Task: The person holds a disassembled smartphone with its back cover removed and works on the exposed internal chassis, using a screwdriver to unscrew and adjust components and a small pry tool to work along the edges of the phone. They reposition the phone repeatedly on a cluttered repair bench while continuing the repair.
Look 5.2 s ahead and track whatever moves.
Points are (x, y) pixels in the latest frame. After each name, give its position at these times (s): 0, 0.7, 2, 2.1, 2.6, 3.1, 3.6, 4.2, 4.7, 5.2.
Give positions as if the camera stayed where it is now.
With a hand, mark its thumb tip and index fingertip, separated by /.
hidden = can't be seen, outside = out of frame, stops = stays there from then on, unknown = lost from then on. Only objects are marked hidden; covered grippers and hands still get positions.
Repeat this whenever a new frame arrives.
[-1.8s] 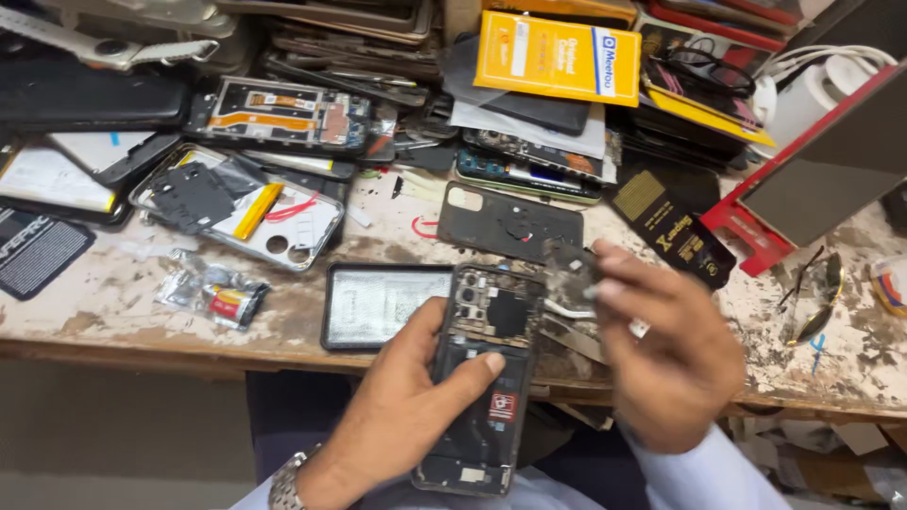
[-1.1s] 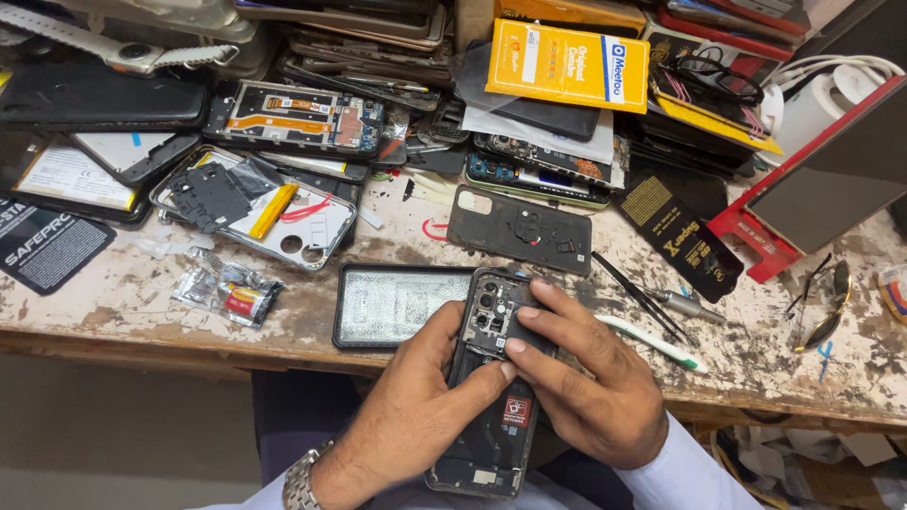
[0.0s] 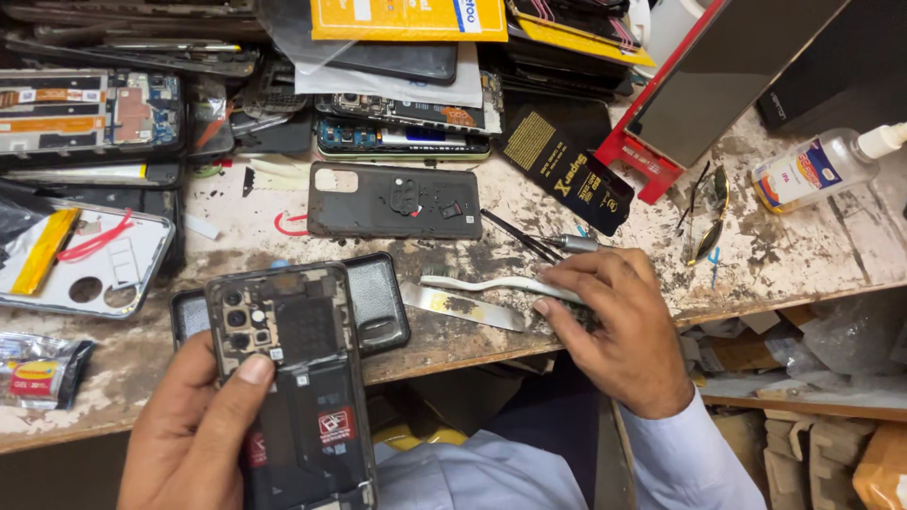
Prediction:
black smartphone with exposed internals: (295, 401) (319, 391) (386, 397) (385, 395) (370, 401) (360, 410) (361, 411) (364, 423) (377, 429) (381, 412)
black motherboard cover plate: (279, 317) (306, 303) (385, 320) (384, 320) (369, 324) (357, 334) (358, 334) (372, 350) (386, 365) (393, 364)
white and green toothbrush: (513, 285) (551, 196) (545, 203) stops
left hand: (259, 367)/(276, 323) (286, 353)/(282, 307) (366, 353)/(379, 349) (363, 356)/(376, 340) (365, 361)/(368, 346) (369, 364)/(365, 341) (367, 362)/(364, 343) (380, 388)/(367, 352) (394, 402)/(364, 381) (408, 408)/(372, 376)
right hand: (541, 301)/(547, 271) (578, 210)/(586, 199) (443, 305)/(429, 295) (441, 305)/(427, 295) (428, 335)/(427, 323) (419, 336)/(426, 334) (405, 362)/(406, 330) (417, 329)/(401, 309) (406, 345)/(396, 331) (401, 349)/(393, 325)

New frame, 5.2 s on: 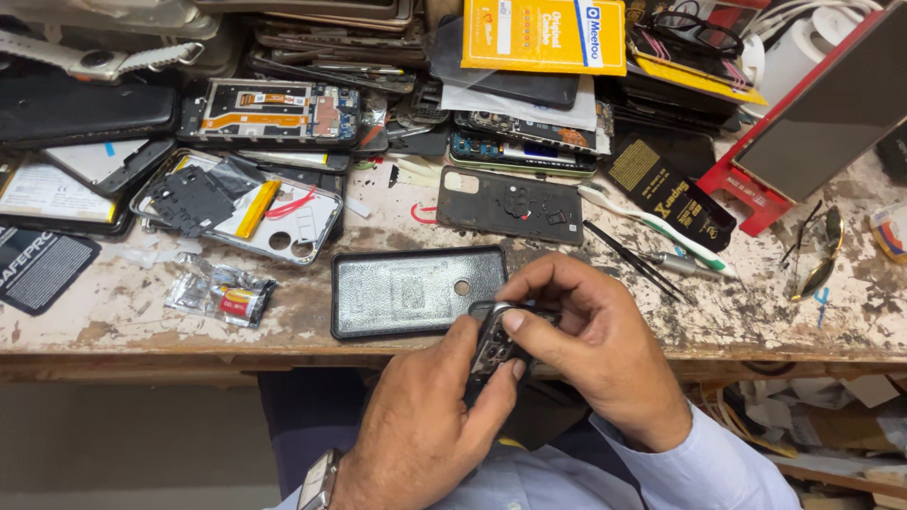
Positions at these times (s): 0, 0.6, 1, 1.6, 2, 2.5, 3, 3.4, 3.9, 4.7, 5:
black smartphone with exposed internals: (490, 373) (495, 372) (494, 370) (493, 343) (354, 329) (345, 285) (377, 298) (423, 301) (439, 308) (478, 298) (475, 307)
black motherboard cover plate: (505, 334) (519, 325) (520, 323) (504, 304) (331, 254) (318, 212) (353, 219) (408, 224) (429, 231) (475, 220) (474, 224)
silver precision screwdriver: (680, 265) (680, 265) (680, 265) (680, 265) (680, 265) (680, 265) (690, 248) (632, 222) (605, 230) (602, 259) (592, 264)
left hand: (515, 372)/(484, 343) (513, 369)/(480, 335) (515, 366)/(482, 338) (488, 338)/(486, 298) (338, 293)/(330, 252) (333, 242)/(329, 206) (367, 244)/(298, 163) (420, 253)/(414, 202) (445, 266)/(455, 230) (502, 261)/(512, 240) (499, 264)/(507, 255)
right hand: (514, 321)/(507, 302) (497, 345)/(503, 296) (497, 351)/(506, 285) (493, 335)/(491, 251) (570, 376)/(570, 354) (672, 296)/(678, 287) (687, 259)/(700, 239) (638, 232)/(639, 215) (612, 238)/(613, 221) (623, 272)/(631, 247) (611, 278)/(621, 253)

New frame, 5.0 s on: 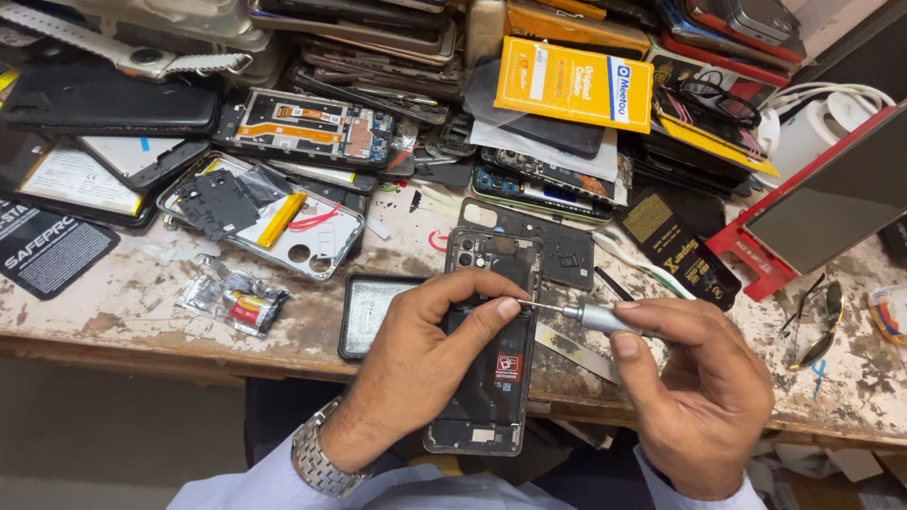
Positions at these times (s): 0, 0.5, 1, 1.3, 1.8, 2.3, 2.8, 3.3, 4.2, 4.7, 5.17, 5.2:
black smartphone with exposed internals: (482, 347) (483, 360) (476, 363) (475, 370) (480, 369) (481, 360) (492, 357) (475, 358) (491, 355) (496, 361) stops
black motherboard cover plate: (490, 264) (493, 276) (485, 280) (490, 286) (494, 290) (493, 280) (504, 280) (483, 280) (500, 275) (508, 279) stops
silver precision screwdriver: (604, 319) (612, 338) (589, 352) (567, 359) (572, 352) (563, 337) (563, 335) (630, 242) (629, 308) (606, 339) stops
left hand: (511, 308)/(519, 298) (512, 320)/(527, 295) (496, 319)/(514, 292) (499, 328)/(515, 298) (497, 330)/(518, 304) (501, 317)/(518, 291) (514, 314)/(530, 285) (491, 312)/(509, 280) (515, 309)/(524, 300) (525, 312)/(532, 306) (517, 312)/(524, 310) (517, 312)/(524, 310)
right hand: (620, 335)/(633, 312) (625, 355)/(646, 338) (604, 371)/(606, 353) (586, 395)/(579, 360) (570, 364)/(571, 307) (589, 387)/(574, 348) (586, 369)/(582, 335) (620, 239)/(626, 230) (639, 329)/(666, 312) (611, 363)/(640, 355) (609, 370)/(637, 362) (609, 370)/(637, 362)

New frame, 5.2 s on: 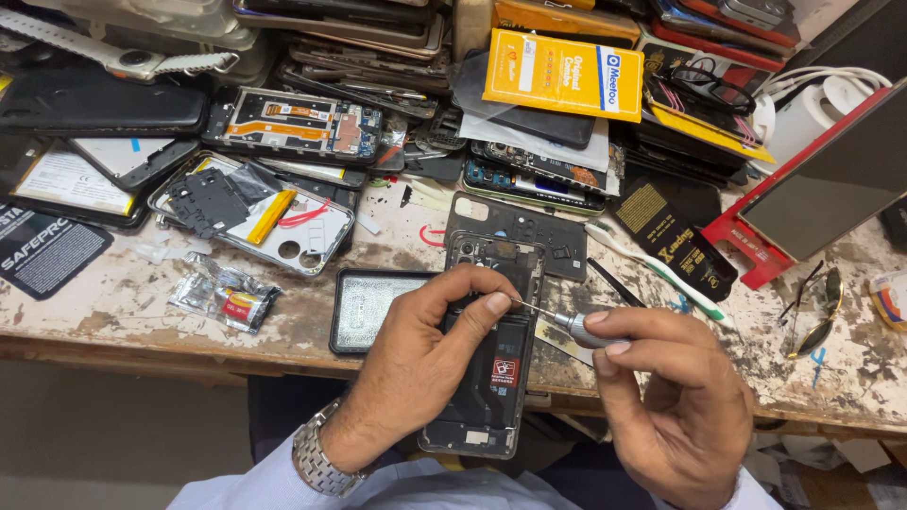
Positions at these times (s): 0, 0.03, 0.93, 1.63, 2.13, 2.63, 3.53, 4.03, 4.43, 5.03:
black smartphone with exposed internals: (483, 351) (483, 352) (478, 360) (482, 376) (487, 388) (490, 390) (490, 390) (470, 391) (449, 365) (438, 334)
black motherboard cover plate: (495, 269) (494, 269) (491, 278) (499, 291) (511, 306) (512, 306) (508, 304) (484, 303) (452, 284) (430, 248)
silver precision screwdriver: (591, 330) (591, 330) (585, 341) (606, 324) (551, 318) (543, 316) (541, 308) (515, 311) (653, 246) (610, 241)
left hand: (504, 301)/(513, 300) (504, 301)/(512, 300) (500, 312)/(509, 310) (500, 325)/(517, 302) (509, 345)/(526, 319) (512, 348)/(526, 321) (507, 350)/(521, 320) (488, 351)/(495, 323) (460, 326)/(474, 291) (445, 334)/(453, 302)
right hand: (597, 357)/(624, 348) (597, 358)/(624, 349) (593, 369)/(622, 361) (612, 354)/(651, 349) (569, 353)/(587, 338) (569, 346)/(568, 304) (570, 339)/(557, 301) (518, 338)/(526, 303) (644, 246)/(662, 225) (597, 243)/(604, 223)

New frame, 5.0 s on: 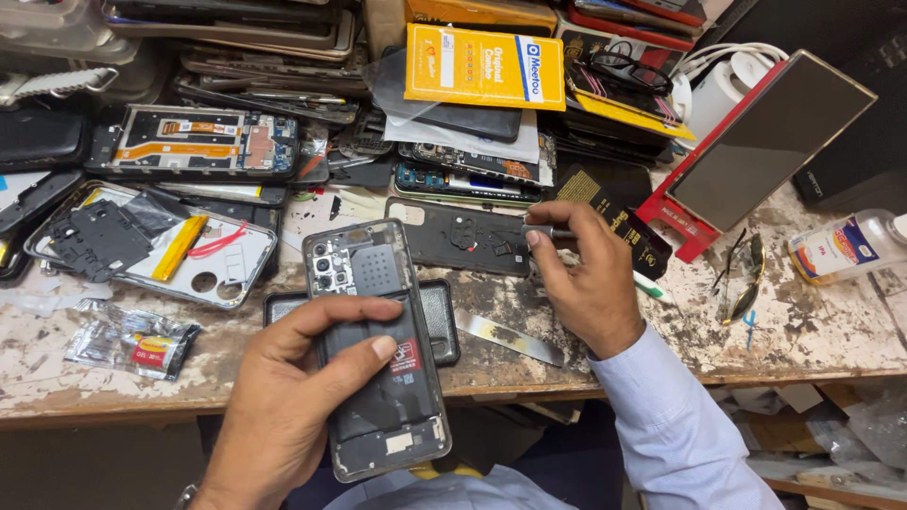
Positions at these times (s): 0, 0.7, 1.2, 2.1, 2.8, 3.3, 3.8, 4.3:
black smartphone with exposed internals: (376, 351) (413, 349) (415, 360) (422, 368) (421, 377) (420, 382) (429, 391) (424, 390)
black motherboard cover plate: (357, 262) (406, 266) (411, 274) (422, 276) (421, 292) (425, 303) stops
silver precision screwdriver: (546, 232) (533, 319) (520, 334) (525, 336) (543, 303) (516, 307) (523, 305) (524, 301)
left hand: (383, 351)/(389, 316) (438, 324)/(448, 300) (431, 329)/(448, 317) (434, 324)/(454, 316) (433, 352)/(454, 319) (431, 364)/(457, 329) (440, 368)/(463, 336) (428, 370)/(456, 337)
right hand: (533, 236)/(538, 215) (543, 335)/(556, 302) (530, 353)/(543, 321) (533, 354)/(551, 330) (556, 317)/(567, 296) (527, 324)/(518, 294) (535, 325)/(516, 265) (518, 319)/(503, 271)

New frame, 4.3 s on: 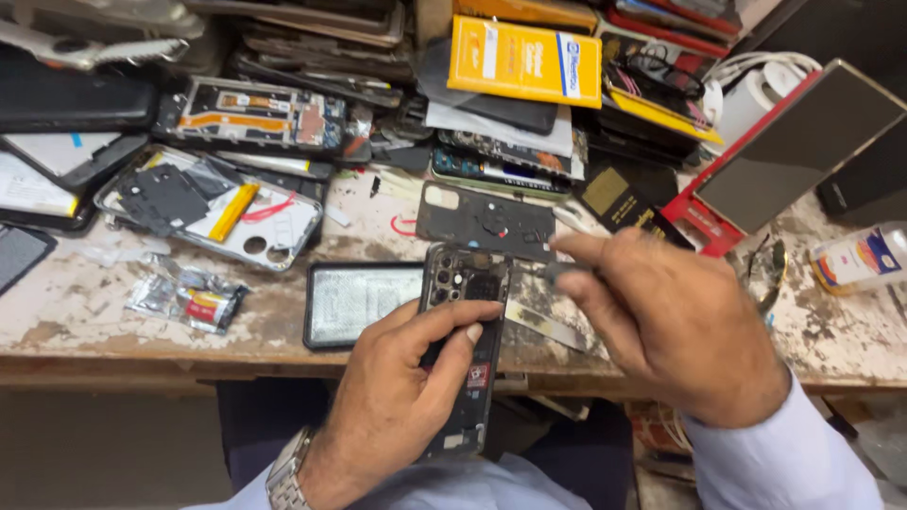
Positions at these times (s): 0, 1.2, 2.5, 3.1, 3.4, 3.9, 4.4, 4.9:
black smartphone with exposed internals: (459, 357) (459, 370) (418, 343) (448, 335) (446, 336) (443, 339) (439, 352) (453, 355)
black motherboard cover plate: (466, 282) (469, 300) (417, 267) (449, 252) (447, 253) (444, 255) (445, 271) (463, 285)
silver precision screwdriver: (564, 275) (566, 297) (579, 199) (535, 314) (533, 318) (534, 321) (541, 318) (488, 325)
left hand: (465, 338)/(491, 310) (467, 361)/(496, 336) (428, 319)/(443, 293) (459, 302)/(474, 293) (458, 301)/(472, 294) (458, 308)/(468, 301) (451, 317)/(403, 203) (458, 338)/(395, 218)
right hand: (558, 292)/(547, 245) (506, 292)/(510, 270) (569, 200)/(582, 169) (546, 331)/(571, 317) (542, 334)/(574, 317) (542, 338)/(574, 321) (546, 336)/(582, 314) (503, 345)/(512, 326)

